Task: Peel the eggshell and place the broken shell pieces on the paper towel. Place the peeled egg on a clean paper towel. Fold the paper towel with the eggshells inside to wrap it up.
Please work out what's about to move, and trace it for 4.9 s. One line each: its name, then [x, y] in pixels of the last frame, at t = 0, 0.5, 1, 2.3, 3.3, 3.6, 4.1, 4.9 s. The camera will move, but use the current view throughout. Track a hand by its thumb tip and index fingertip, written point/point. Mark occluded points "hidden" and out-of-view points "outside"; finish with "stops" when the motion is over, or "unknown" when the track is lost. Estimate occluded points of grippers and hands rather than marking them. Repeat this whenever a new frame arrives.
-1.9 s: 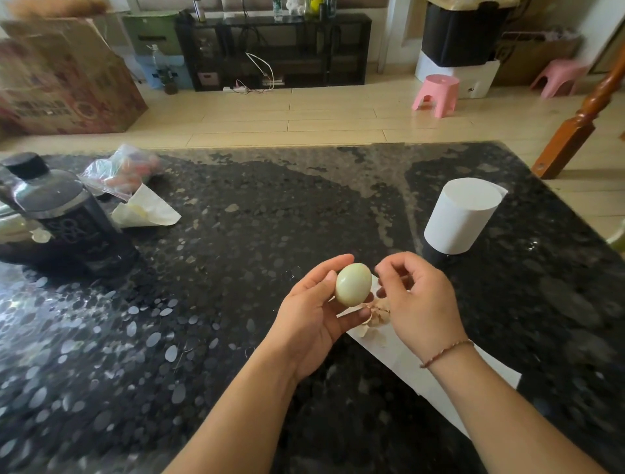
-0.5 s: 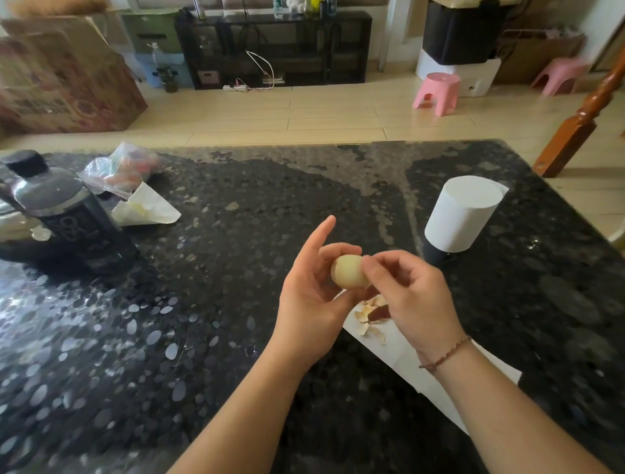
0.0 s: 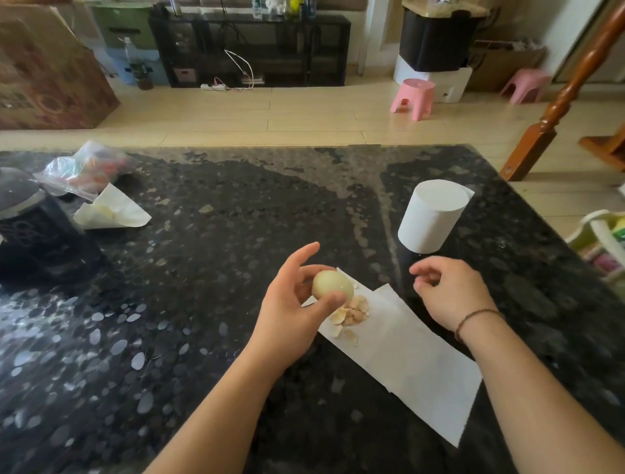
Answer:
peeled egg: [333, 287] [341, 297] [344, 303] [364, 354] [145, 284] [169, 300] [165, 304] [172, 305]
long white paper towel: [400, 352] [400, 352] [400, 352] [400, 352] [400, 352] [400, 352] [400, 352] [413, 357]
small square paper towel: [388, 293] [385, 293] [411, 284] [449, 290] [180, 314] [186, 315] [175, 318] [175, 318]
left hand: [343, 296]/[321, 244] [352, 308]/[334, 255] [355, 315]/[343, 263] [372, 365]/[376, 334] [175, 288]/[155, 266] [195, 302]/[182, 286] [184, 316]/[169, 268] [415, 453]/[411, 412]
right hand: [418, 281]/[408, 272] [394, 287]/[399, 291] [420, 288]/[419, 295] [470, 255]/[465, 253] [186, 266]/[190, 269] [205, 268]/[193, 267] [208, 271]/[202, 265] [437, 417]/[433, 391]

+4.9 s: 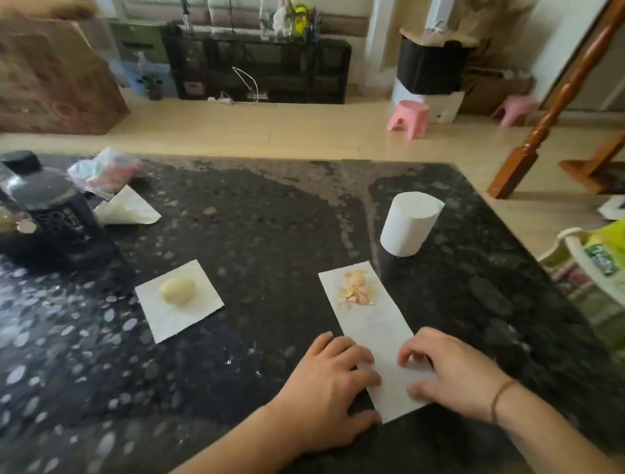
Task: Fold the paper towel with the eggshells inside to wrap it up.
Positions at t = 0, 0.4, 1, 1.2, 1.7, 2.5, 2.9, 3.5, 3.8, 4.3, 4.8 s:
long white paper towel: [377, 330] [375, 337] [356, 309] [363, 299] [360, 308] [349, 310] [352, 317] [337, 310] [331, 314] [326, 315] [335, 311]
left hand: [380, 416]/[379, 385] [378, 417]/[380, 385] [320, 322]/[317, 293] [362, 359]/[371, 328] [370, 359]/[348, 336] [361, 359]/[357, 325] [343, 327]/[342, 327] [336, 318]/[339, 285] [340, 319]/[341, 294] [313, 324]/[324, 294] [308, 334]/[301, 318]
right hand: [400, 388]/[398, 367] [397, 385]/[404, 383] [367, 317]/[375, 314] [371, 315]/[386, 293] [394, 319]/[375, 292] [363, 342]/[364, 335] [373, 305]/[385, 315] [344, 335]/[341, 323] [347, 321]/[335, 319] [344, 314]/[329, 303] [356, 308]/[341, 297]

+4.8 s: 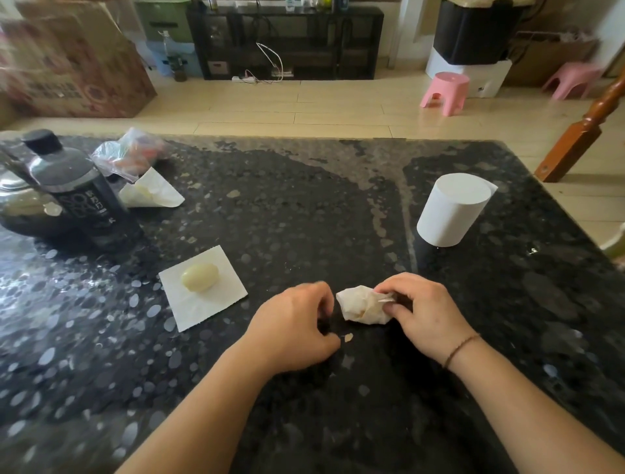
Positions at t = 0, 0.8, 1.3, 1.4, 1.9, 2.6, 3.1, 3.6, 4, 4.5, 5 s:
long white paper towel: [364, 305] [374, 305] [374, 305] [374, 305] [363, 304] [373, 298] [368, 291] [353, 286] [342, 291] [394, 273] [383, 282]
small eggshell fragment: [348, 337] [353, 317] hidden hidden hidden hidden hidden hidden hidden hidden hidden
left hand: [336, 332]/[329, 314] [349, 314]/[349, 319] [364, 314]/[349, 307] [360, 322]/[348, 304] [348, 317]/[343, 304] [366, 298]/[373, 280] [352, 273]/[357, 267] [350, 266]/[361, 295] [327, 254]/[368, 266] [336, 246]/[354, 261] [321, 252]/[349, 271]
right hand: [389, 304]/[373, 291] [383, 318]/[367, 281] [383, 319]/[369, 280] [382, 318]/[369, 281] [377, 308]/[370, 298] [377, 302]/[367, 280] [374, 287]/[373, 280] [355, 288]/[354, 274] [349, 297]/[340, 271] [393, 271]/[392, 261] [389, 280]/[377, 265]

